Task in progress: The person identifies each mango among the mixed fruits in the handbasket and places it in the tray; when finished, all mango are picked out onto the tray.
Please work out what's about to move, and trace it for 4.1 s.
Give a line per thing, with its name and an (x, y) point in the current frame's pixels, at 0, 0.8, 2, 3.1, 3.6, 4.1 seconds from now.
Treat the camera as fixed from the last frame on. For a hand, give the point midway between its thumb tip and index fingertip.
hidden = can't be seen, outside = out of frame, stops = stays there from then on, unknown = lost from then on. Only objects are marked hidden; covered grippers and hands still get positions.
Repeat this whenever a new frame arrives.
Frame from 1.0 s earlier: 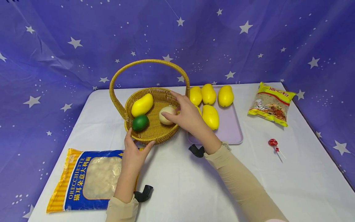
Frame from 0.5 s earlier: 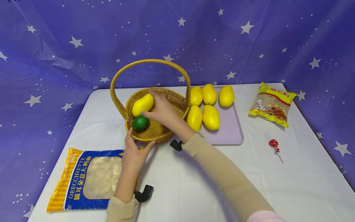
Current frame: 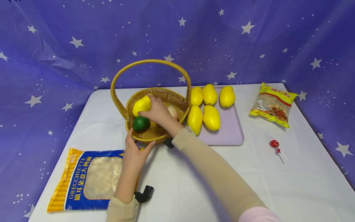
yellow mango: (143, 105) (142, 104) (141, 105) (139, 99) (164, 105) (213, 112)
right hand: (142, 103) (137, 104) (138, 101) (140, 95) (168, 104) (218, 112)

